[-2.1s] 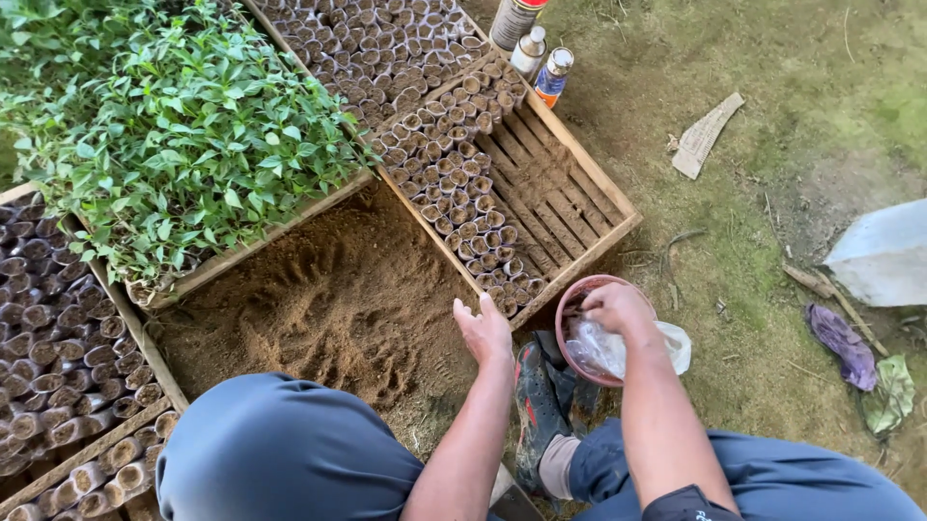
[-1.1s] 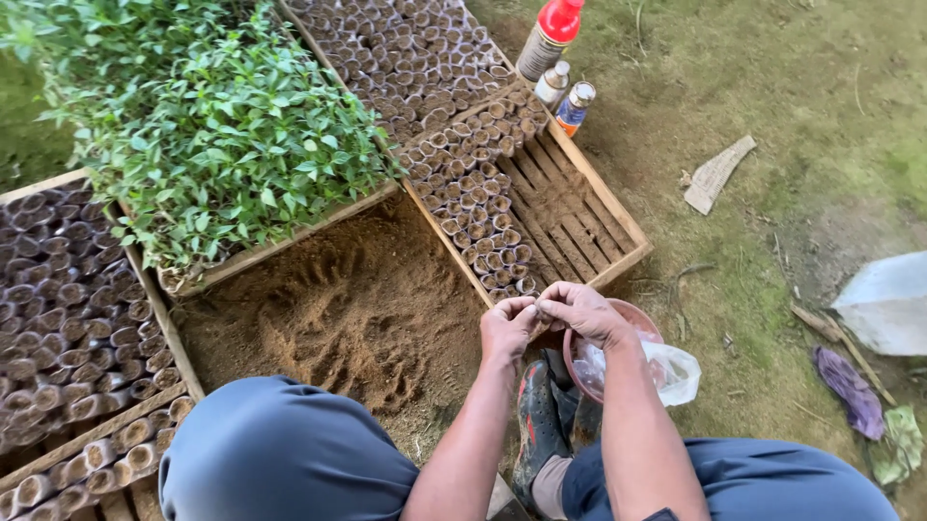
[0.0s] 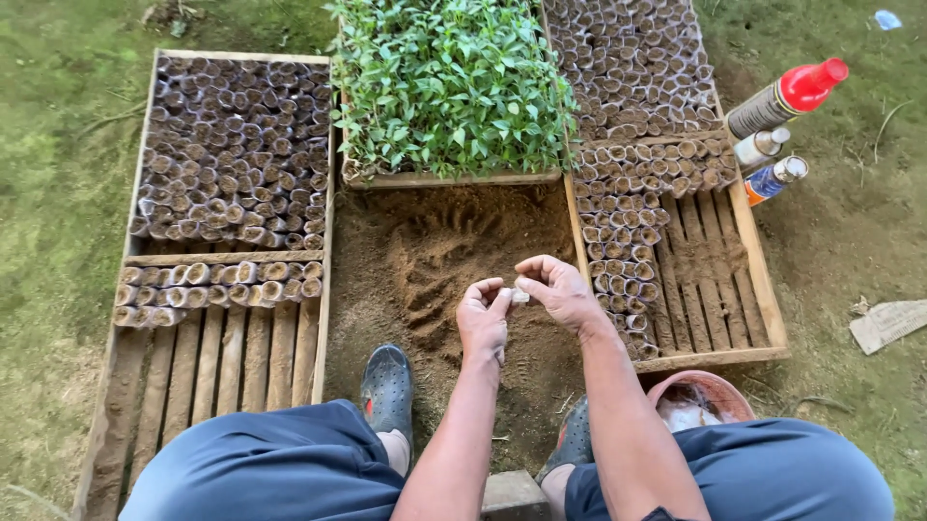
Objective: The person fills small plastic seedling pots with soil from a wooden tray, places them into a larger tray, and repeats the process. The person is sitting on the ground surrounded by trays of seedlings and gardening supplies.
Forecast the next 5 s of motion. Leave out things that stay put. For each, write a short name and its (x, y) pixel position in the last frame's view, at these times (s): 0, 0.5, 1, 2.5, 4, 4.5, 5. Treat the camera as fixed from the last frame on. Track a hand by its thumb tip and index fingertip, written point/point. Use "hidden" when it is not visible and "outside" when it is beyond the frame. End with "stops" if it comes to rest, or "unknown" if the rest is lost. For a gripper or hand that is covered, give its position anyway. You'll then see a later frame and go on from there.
small clear plastic seedling pot: (519, 294) (513, 288) (491, 295) (479, 285) (360, 281) stops
left hand: (509, 289)/(500, 279) (519, 292)/(503, 280) (487, 295)/(486, 293) (466, 284)/(473, 286) (342, 284)/(357, 274) stops
right hand: (521, 281)/(522, 266) (523, 276)/(525, 267) (499, 282)/(514, 261) (480, 291)/(484, 304) (418, 256)/(416, 253) (430, 227)/(429, 218) (463, 227)/(459, 220)

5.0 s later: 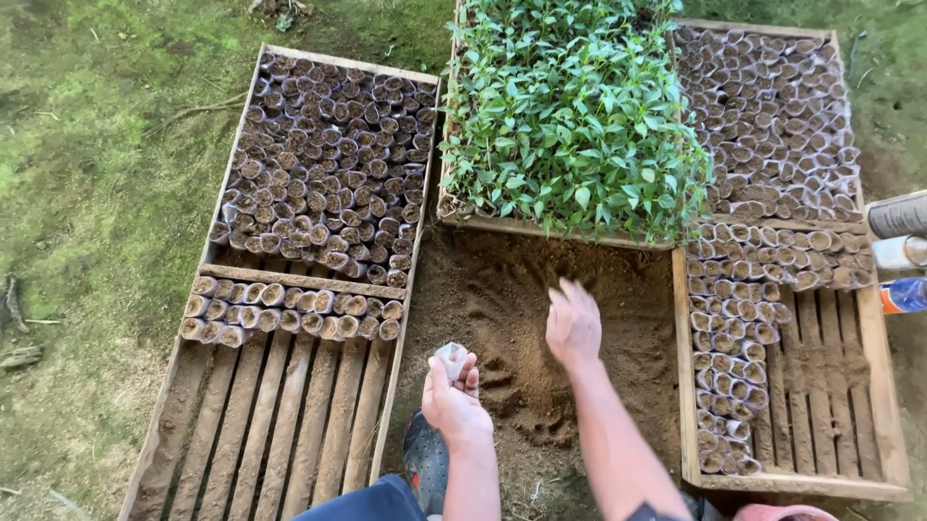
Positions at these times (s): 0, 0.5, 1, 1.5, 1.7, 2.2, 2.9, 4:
small clear plastic seedling pot: (452, 360) (445, 363) (443, 372) (474, 371) (489, 377) (525, 377) (579, 407) (579, 409)
left hand: (432, 362)/(446, 352) (425, 365)/(441, 354) (420, 368)/(436, 368) (453, 364)/(470, 369) (468, 368)/(484, 376) (506, 364)/(522, 374) (567, 376)/(566, 386) (563, 375)/(582, 380)
right hand: (555, 302)/(550, 291) (542, 342)/(544, 358) (523, 364)/(520, 334) (569, 340)/(570, 321) (556, 353)/(559, 338) (559, 370)/(551, 351) (593, 431)/(589, 418) (579, 426)/(573, 405)

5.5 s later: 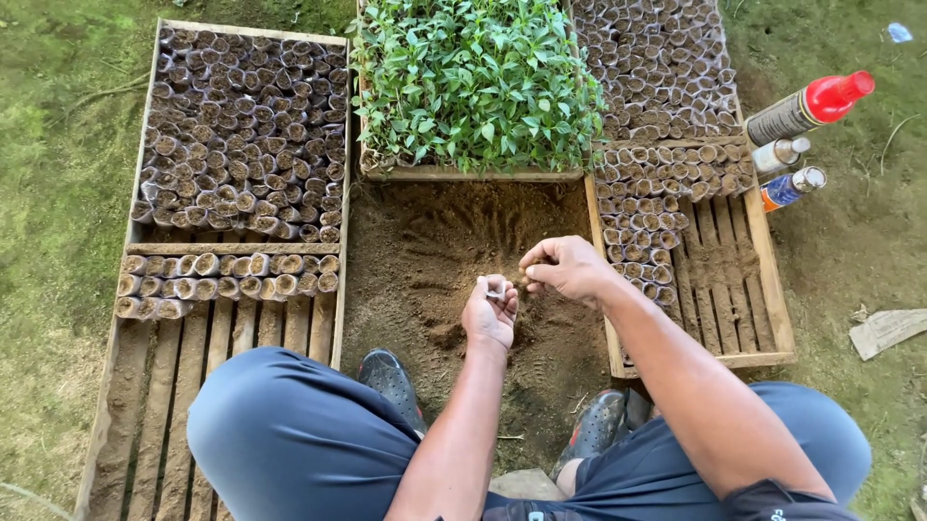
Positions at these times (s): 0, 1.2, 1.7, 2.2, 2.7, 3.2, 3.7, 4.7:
small clear plastic seedling pot: (497, 292) (497, 288) (478, 290) (483, 294) (494, 294) (493, 291) (492, 288) (474, 291)
left hand: (476, 277)/(494, 285) (475, 272)/(492, 273) (430, 276)/(470, 270) (435, 277)/(479, 275) (450, 274)/(492, 277) (449, 272)/(496, 277) (446, 267)/(494, 273) (445, 270)/(472, 274)
right hand: (530, 269)/(524, 262) (511, 303)/(509, 294) (530, 325)/(530, 315) (519, 319)/(521, 310) (510, 291)/(501, 283) (512, 287)/(498, 290) (513, 297)/(496, 285) (543, 307)/(546, 290)

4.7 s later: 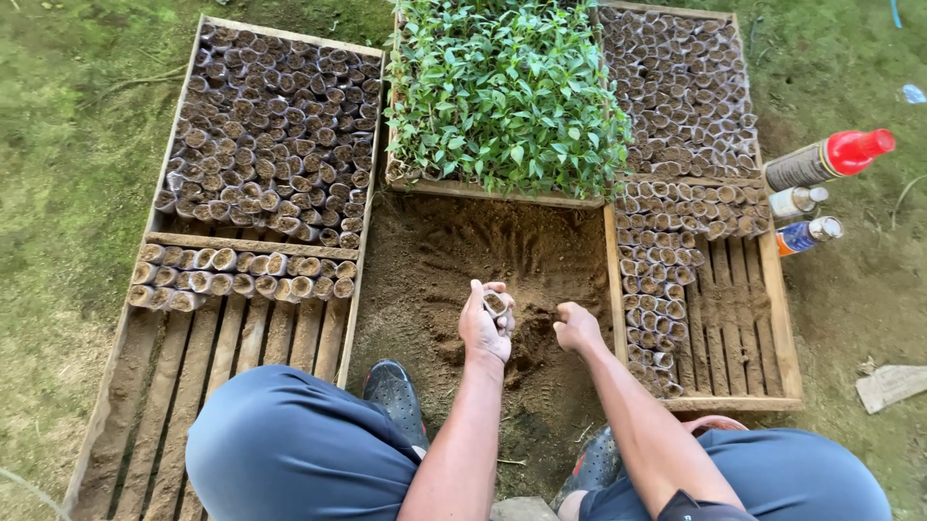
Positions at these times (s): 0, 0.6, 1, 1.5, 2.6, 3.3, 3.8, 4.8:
small clear plastic seedling pot: (495, 304) (498, 304) (515, 307) (516, 308) (497, 303) (498, 309) (511, 308) (518, 295)
left hand: (468, 281)/(495, 287) (472, 280)/(498, 285) (490, 283)/(515, 291) (492, 282)/(518, 291) (469, 283)/(497, 289) (470, 283)/(498, 291) (482, 283)/(509, 294) (493, 281)/(513, 281)
right hand: (554, 327)/(558, 310) (545, 314)/(541, 307) (536, 306)/(526, 299) (535, 312)/(516, 304) (534, 355)/(534, 343) (525, 355)/(524, 344) (535, 309)/(520, 306) (518, 321)/(527, 285)

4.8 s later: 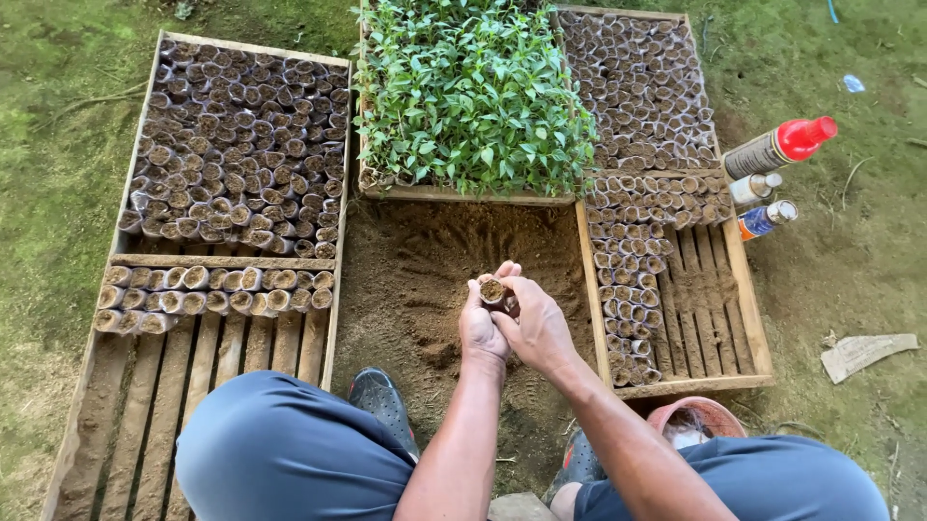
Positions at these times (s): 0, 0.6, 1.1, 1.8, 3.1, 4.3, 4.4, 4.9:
small clear plastic seedling pot: (492, 292) (524, 290) (537, 292) (571, 301) (668, 287) stops
left hand: (468, 281)/(487, 280) (530, 285)/(518, 268) (536, 291)/(521, 270) (514, 285)/(531, 283) (526, 308)/(506, 307) (597, 326)/(572, 326) (602, 330)/(575, 328) (595, 350)/(566, 343)
right hand: (494, 318)/(500, 282) (528, 301)/(527, 279) (530, 304)/(534, 278) (557, 305)/(562, 292) (665, 285)/(667, 287) (706, 432)/(695, 427) (691, 425)/(688, 420) (687, 431)/(683, 433)

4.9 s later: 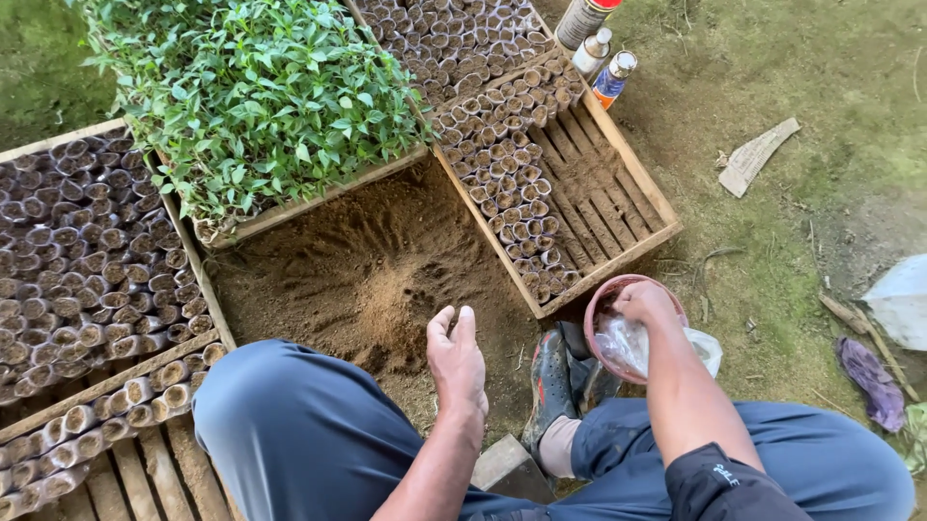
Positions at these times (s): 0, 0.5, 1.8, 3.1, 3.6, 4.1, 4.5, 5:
small clear plastic seedling pot: hidden (615, 299) (445, 303) (430, 314) (415, 332) stops
left hand: (464, 308)/(446, 310) (469, 314)/(456, 313) (428, 301)/(422, 299) (412, 317)/(419, 309) (389, 315)/(401, 316) (394, 316)/(400, 317) (392, 318)/(400, 320) (396, 311)/(402, 316)
right hand: (621, 313)/(619, 316) (616, 306)/(616, 303) (451, 324)/(445, 299) (426, 319)/(432, 320) (413, 359)/(406, 344) (409, 360)/(404, 352) (411, 359)/(410, 353) (418, 356)/(394, 331)

